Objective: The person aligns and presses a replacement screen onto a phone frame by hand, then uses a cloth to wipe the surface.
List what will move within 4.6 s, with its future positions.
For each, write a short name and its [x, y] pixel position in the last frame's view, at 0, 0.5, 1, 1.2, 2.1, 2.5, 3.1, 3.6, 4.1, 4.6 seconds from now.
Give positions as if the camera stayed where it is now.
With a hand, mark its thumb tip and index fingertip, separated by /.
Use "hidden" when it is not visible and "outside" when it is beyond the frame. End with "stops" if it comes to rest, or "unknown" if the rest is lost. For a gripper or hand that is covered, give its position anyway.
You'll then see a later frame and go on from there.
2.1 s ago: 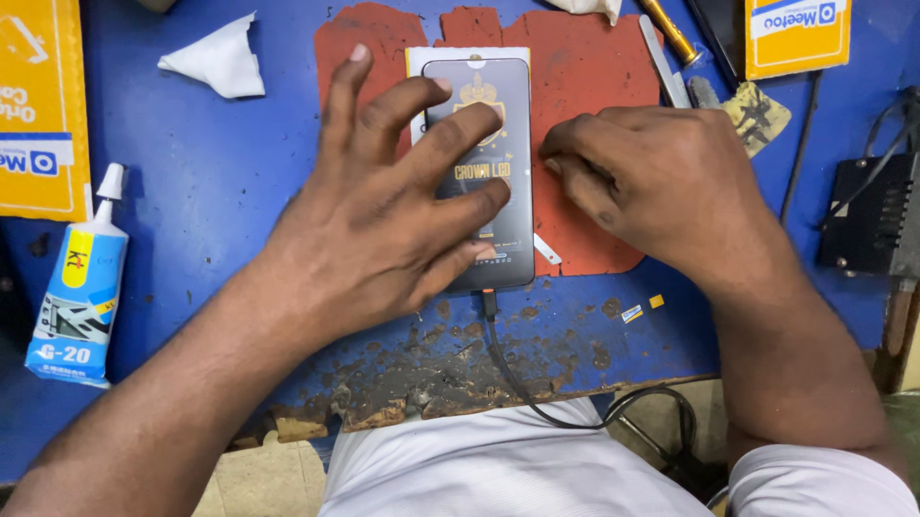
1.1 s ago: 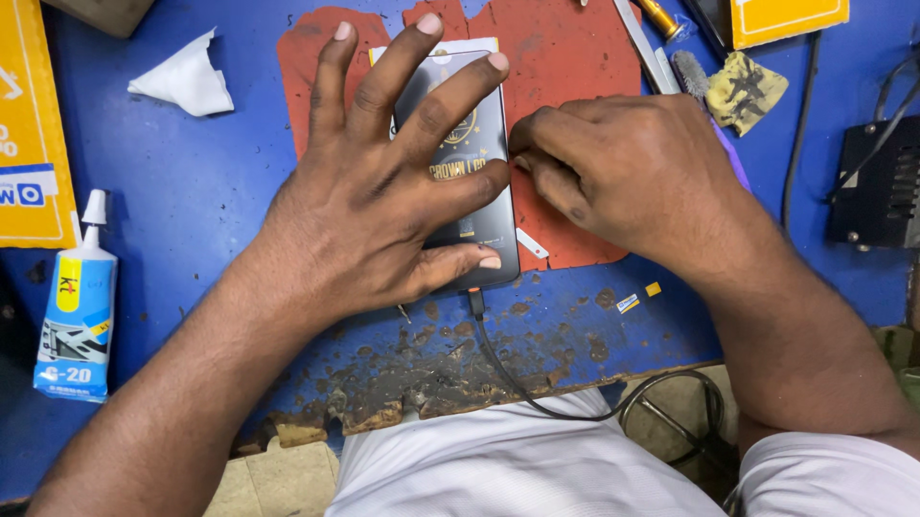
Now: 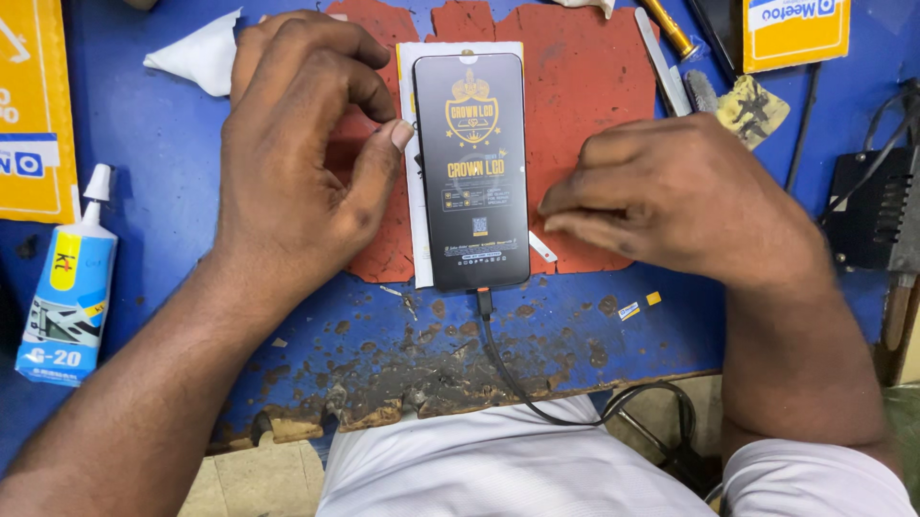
phone with Crown LCD screen and white backing card: [471, 172] [441, 170] [442, 168] [443, 168] [441, 172] [441, 172] [469, 165] stops
left hand: [392, 131]/[365, 127] [397, 134]/[374, 133] [381, 118]/[365, 122] [377, 119]/[365, 116] [326, 163]/[371, 77] [369, 200]/[351, 178] [424, 224]/[379, 191] [387, 155]/[370, 140] [370, 143]/[372, 127] [390, 167]/[391, 142]
right hand: [562, 229]/[559, 205] [537, 282]/[516, 226] [534, 290]/[529, 230] [535, 291]/[548, 250] [593, 134]/[603, 99] [593, 129]/[605, 99] [553, 185]/[557, 160] [554, 162]/[558, 140] stops

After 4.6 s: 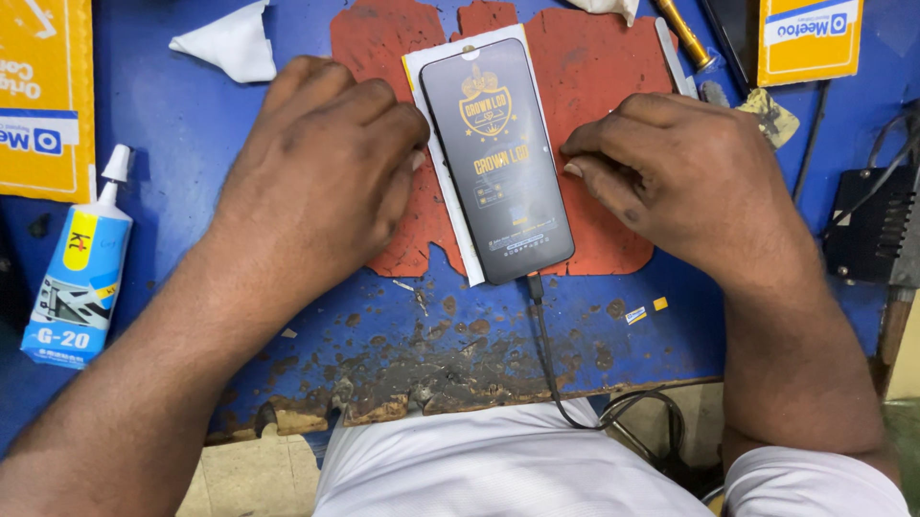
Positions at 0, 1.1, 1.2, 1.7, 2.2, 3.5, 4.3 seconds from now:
left hand: [408, 163]/[411, 139] [424, 168]/[423, 140] [424, 169]/[422, 141] [439, 167]/[451, 132] [400, 133]/[407, 95] [406, 123]/[401, 88] [405, 125]/[402, 90]
right hand: [573, 171]/[577, 145] [574, 174]/[577, 147] [573, 175]/[577, 147] [597, 178]/[605, 151] [560, 140]/[564, 110] [555, 130]/[558, 100] [554, 131]/[557, 102]

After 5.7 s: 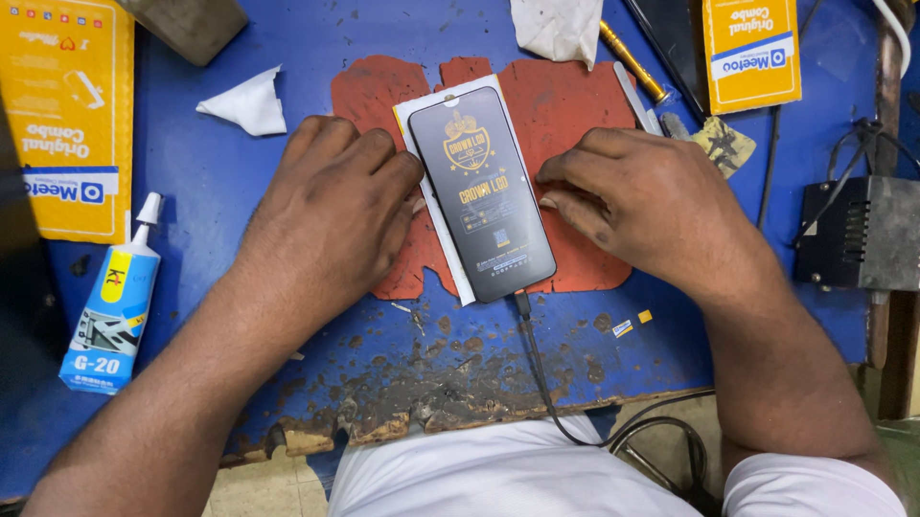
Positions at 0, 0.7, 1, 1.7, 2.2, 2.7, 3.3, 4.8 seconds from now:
left hand: [412, 208]/[411, 179] [415, 210]/[411, 179] [415, 210]/[410, 182] [414, 212]/[410, 182] [415, 213]/[411, 185] [415, 213]/[411, 185] [415, 214]/[411, 186] [503, 334]/[515, 251]

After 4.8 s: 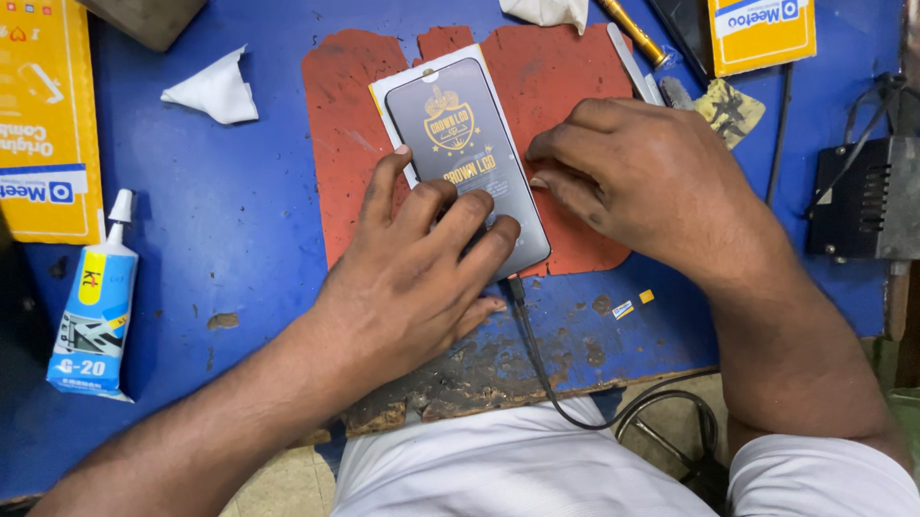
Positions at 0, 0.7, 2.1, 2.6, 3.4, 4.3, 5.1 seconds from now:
phone with Crown LCD screen and white backing card: [466, 172] [466, 172] [458, 170] [458, 169] [446, 165] [370, 105] [346, 99]
black charging cable: [546, 382] [546, 382] [546, 382] [546, 382] [546, 382] [546, 382] [514, 336]
left hand: [496, 315]/[506, 227] [508, 313]/[502, 228] [405, 186]/[404, 172] [387, 147]/[370, 52] [395, 156]/[329, 38] [391, 147]/[365, 85] [392, 167]/[355, 94]
right hand: [539, 182]/[543, 156] [539, 183]/[543, 157] [547, 213]/[568, 193] [533, 278]/[565, 224] [525, 271]/[551, 217] [517, 227]/[551, 199] [474, 246]/[469, 238]

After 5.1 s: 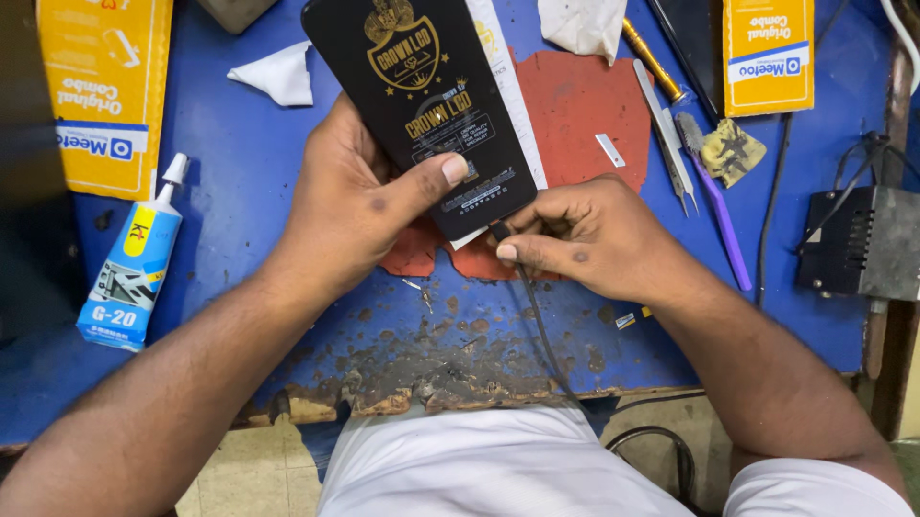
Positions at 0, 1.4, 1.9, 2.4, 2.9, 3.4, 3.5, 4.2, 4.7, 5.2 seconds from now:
phone with Crown LCD screen and white backing card: [424, 101] [378, 76] [396, 89] [397, 92] [395, 92] [404, 99] [402, 98] [403, 101] [403, 104] [423, 127]
black charging cable: [542, 333] [554, 344] [553, 346] [567, 345] [566, 337] [565, 334] [564, 333] [559, 328] [556, 330] [576, 358]
left hand: [455, 163]/[430, 98] [412, 117]/[371, 55] [426, 136]/[398, 74] [427, 142]/[402, 78] [423, 135]/[401, 86] [434, 139]/[411, 96] [435, 138]/[412, 97] [443, 151]/[416, 101] [448, 154]/[418, 107] [455, 169]/[437, 121]
right hand: [508, 250]/[502, 243] [510, 259]/[506, 252] [513, 259]/[499, 242] [524, 251]/[528, 232] [513, 234]/[527, 216] [502, 230]/[526, 215] [502, 227]/[529, 214] [503, 226]/[525, 217] [497, 230]/[523, 219] [553, 177]/[559, 143]

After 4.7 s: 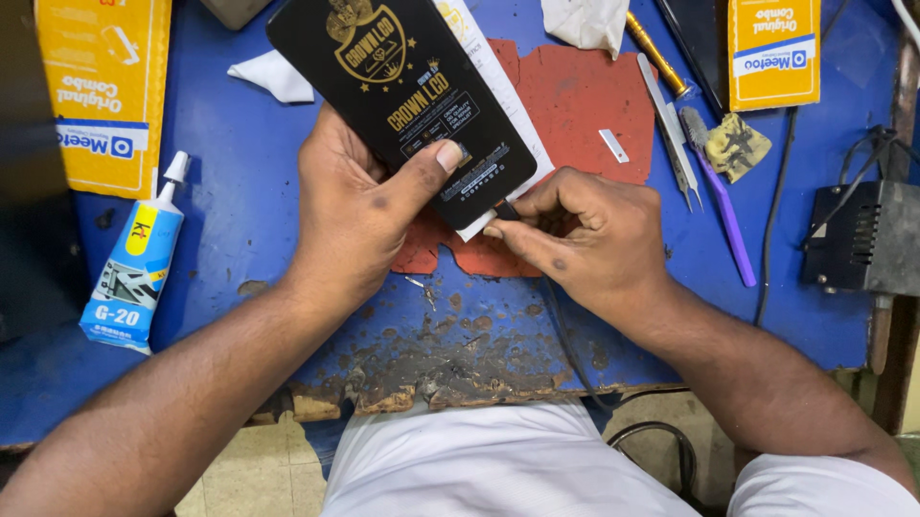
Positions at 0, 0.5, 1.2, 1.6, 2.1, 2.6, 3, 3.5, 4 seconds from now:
phone with Crown LCD screen and white backing card: [404, 95] [425, 118] [518, 128] [524, 137] [532, 141] stops
black charging cable: [559, 325] [580, 353] stops
left hand: [450, 146]/[420, 97] [458, 161]/[439, 113] [454, 152]/[456, 98] [463, 179]/[467, 116] [456, 168]/[474, 134] [444, 153]/[462, 142] [440, 149]/[459, 141] [444, 153]/[461, 147] [448, 155]/[463, 150]
right hand: [500, 224]/[526, 213] [557, 170]/[563, 135] [558, 181]/[576, 95] [557, 196]/[584, 114] [581, 164]/[608, 104] [637, 133]/[634, 118] [622, 136]/[624, 125] [615, 138]/[617, 127] [612, 146]/[614, 138]

